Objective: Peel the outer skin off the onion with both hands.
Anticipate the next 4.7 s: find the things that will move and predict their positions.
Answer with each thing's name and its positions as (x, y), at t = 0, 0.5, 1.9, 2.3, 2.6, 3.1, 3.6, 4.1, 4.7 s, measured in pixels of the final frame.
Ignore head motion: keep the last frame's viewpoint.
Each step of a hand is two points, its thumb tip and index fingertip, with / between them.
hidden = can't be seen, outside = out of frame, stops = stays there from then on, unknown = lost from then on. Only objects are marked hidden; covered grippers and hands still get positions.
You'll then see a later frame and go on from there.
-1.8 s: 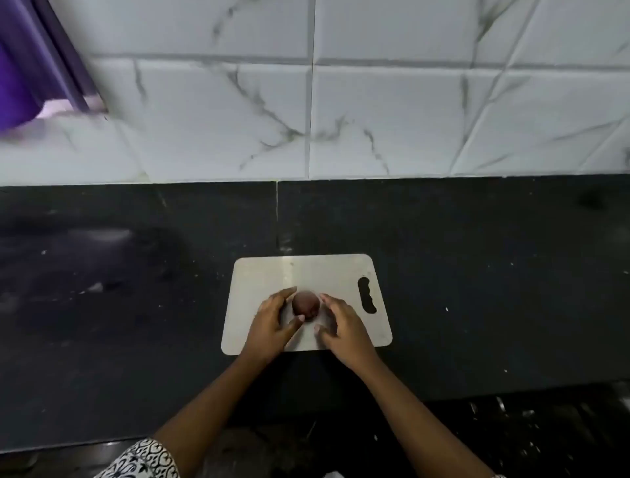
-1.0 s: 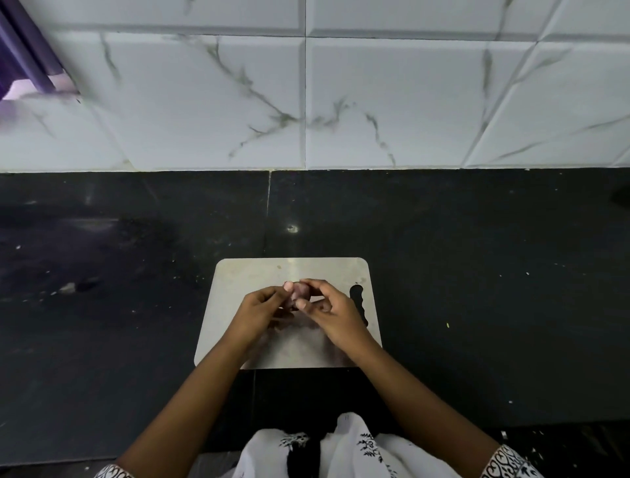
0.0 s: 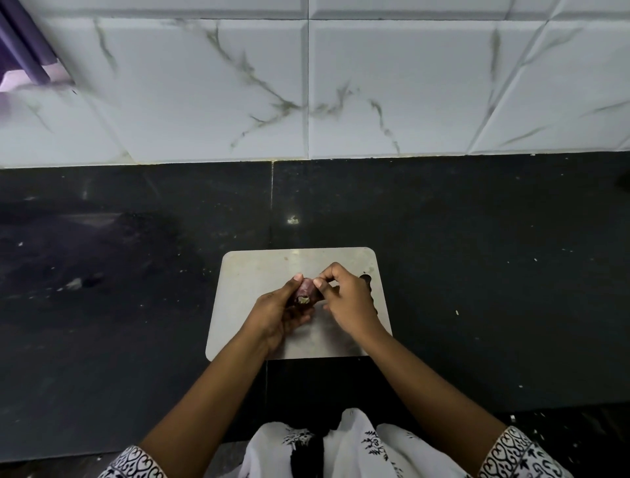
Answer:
left hand: (301, 275)/(314, 288) (302, 270)/(311, 286) (302, 293)/(304, 279) (291, 287)/(301, 273) (290, 284)/(304, 274) (293, 278)/(309, 285) (300, 279)/(307, 279) (297, 280)/(296, 274) (301, 293)/(290, 279)
right hand: (316, 278)/(317, 282) (306, 283)/(306, 272) (320, 276)/(318, 278) (321, 288)/(317, 280) (314, 289)/(312, 272) (305, 302)/(316, 288) (313, 291)/(312, 286) (309, 290)/(315, 281) (306, 284)/(316, 284)

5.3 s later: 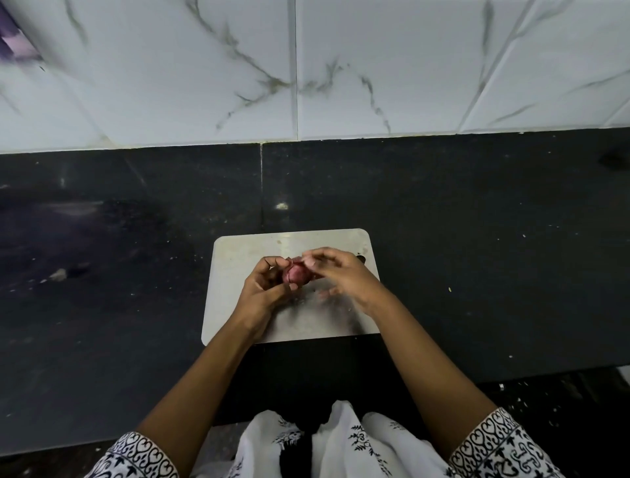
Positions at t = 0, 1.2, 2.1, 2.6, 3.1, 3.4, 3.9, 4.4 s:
small red onion: (296, 273) (281, 279) (288, 265) (288, 268) (281, 277) (276, 267) (285, 262) (289, 262)
left hand: (297, 289)/(292, 267) (272, 270)/(285, 251) (270, 249)/(304, 256) (282, 251)/(297, 263) (282, 263)/(294, 273) (256, 251)/(286, 257) (271, 244)/(288, 255) (281, 248)/(300, 255)
right hand: (308, 261)/(301, 256) (309, 255)/(311, 246) (300, 261)/(303, 249) (299, 259)/(301, 259) (317, 243)/(318, 243) (318, 260)/(307, 255) (292, 259)/(292, 248) (294, 255)/(296, 251)

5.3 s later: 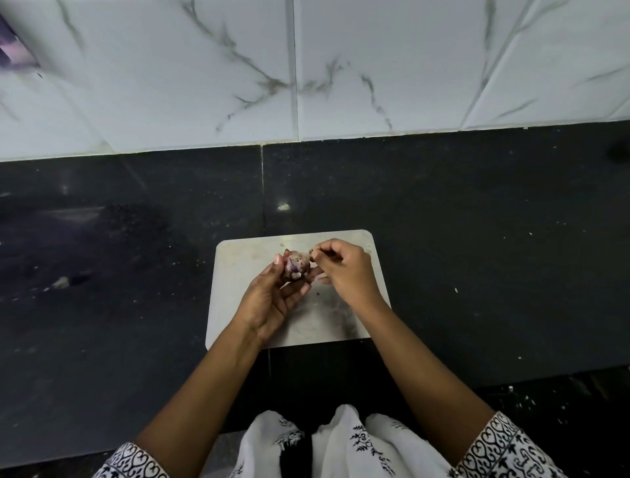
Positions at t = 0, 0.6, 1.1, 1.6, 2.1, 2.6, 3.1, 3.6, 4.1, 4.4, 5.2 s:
small red onion: (296, 265) (298, 268) (292, 266) (298, 273) (277, 263) (293, 266) (296, 269) (285, 260) (288, 259) (294, 269) (295, 272)
left hand: (282, 254)/(303, 257) (295, 264)/(303, 251) (286, 266)/(294, 257) (299, 272)/(297, 253) (264, 263)/(284, 253) (279, 254)/(299, 260) (284, 253)/(302, 262) (271, 253)/(297, 260) (272, 245)/(293, 257) (280, 246)/(308, 265) (286, 247)/(302, 267)
right hand: (314, 253)/(310, 252) (316, 252)/(320, 253) (319, 264)/(308, 249) (307, 257)/(308, 259) (332, 255)/(327, 251) (298, 276)/(292, 254) (299, 283)/(307, 271) (309, 289)/(312, 280) (312, 283)/(312, 261) (295, 261)/(295, 249) (302, 261)/(303, 262)

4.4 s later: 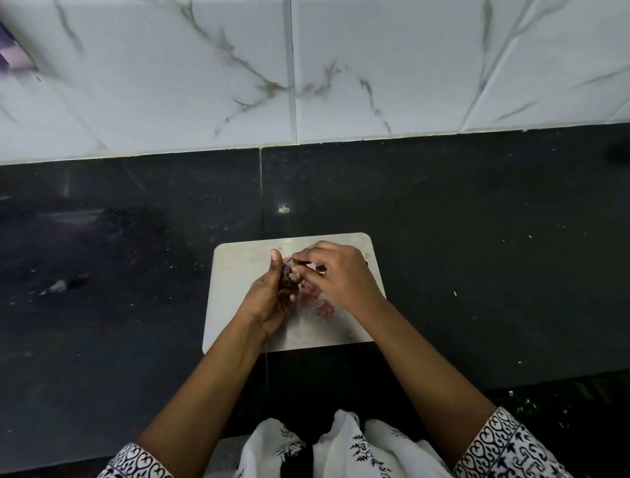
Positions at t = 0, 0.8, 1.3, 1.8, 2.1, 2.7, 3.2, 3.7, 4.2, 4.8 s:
left hand: (278, 249)/(305, 269) (283, 250)/(300, 271) (291, 252)/(301, 267) (278, 255)/(308, 271) (283, 258)/(310, 261) (293, 273)/(297, 258) (286, 274)/(292, 261) (291, 278)/(293, 261) (283, 265)/(287, 254) (283, 268)/(287, 257)
right hand: (292, 265)/(293, 252) (299, 265)/(301, 266) (305, 262)/(310, 268) (309, 260)/(307, 263) (325, 253)/(323, 258) (297, 260)/(297, 246) (311, 263)/(306, 262) (302, 266)/(301, 263) (313, 262)/(316, 261) (302, 267)/(302, 259)

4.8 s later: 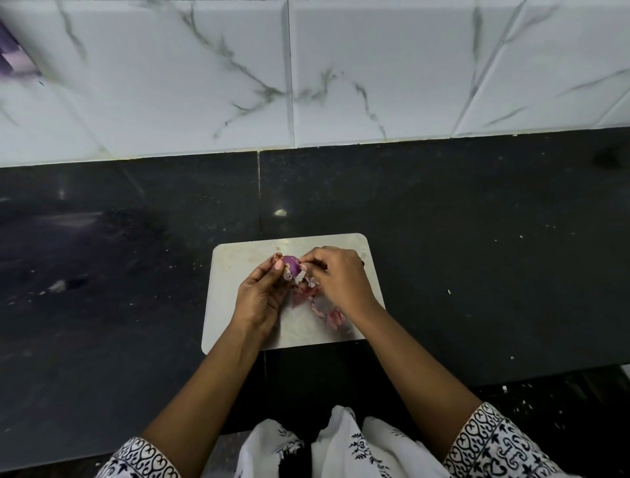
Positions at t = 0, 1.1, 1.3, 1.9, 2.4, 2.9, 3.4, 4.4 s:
left hand: (281, 266)/(285, 256) (277, 259)/(286, 257) (279, 258)/(287, 257) (281, 264)/(284, 257) (284, 261)/(291, 249) (298, 266)/(288, 244) (275, 255)/(293, 255) (289, 251)/(307, 260)
right hand: (300, 265)/(299, 258) (297, 259)/(297, 252) (296, 262)/(297, 252) (297, 261)/(302, 262) (305, 251)/(300, 255) (299, 250)/(298, 253) (323, 254)/(314, 247) (300, 263)/(296, 253)

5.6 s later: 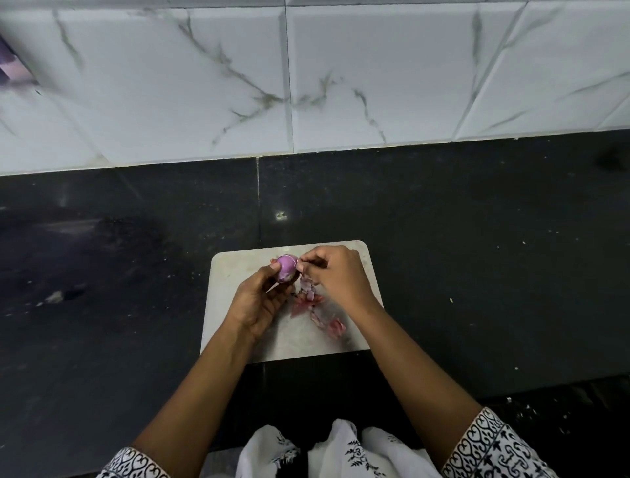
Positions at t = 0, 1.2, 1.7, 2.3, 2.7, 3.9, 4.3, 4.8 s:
left hand: (279, 266)/(288, 265) (264, 269)/(284, 263) (274, 261)/(285, 254) (280, 271)/(280, 252) (273, 259)/(290, 253) (279, 256)/(299, 267) stops
right hand: (297, 264)/(298, 259) (319, 274)/(312, 269) (292, 263)/(290, 251) (291, 263)/(296, 261) (294, 278)/(287, 250) (292, 281)/(288, 257) (291, 279)/(301, 267) (293, 278)/(300, 263)

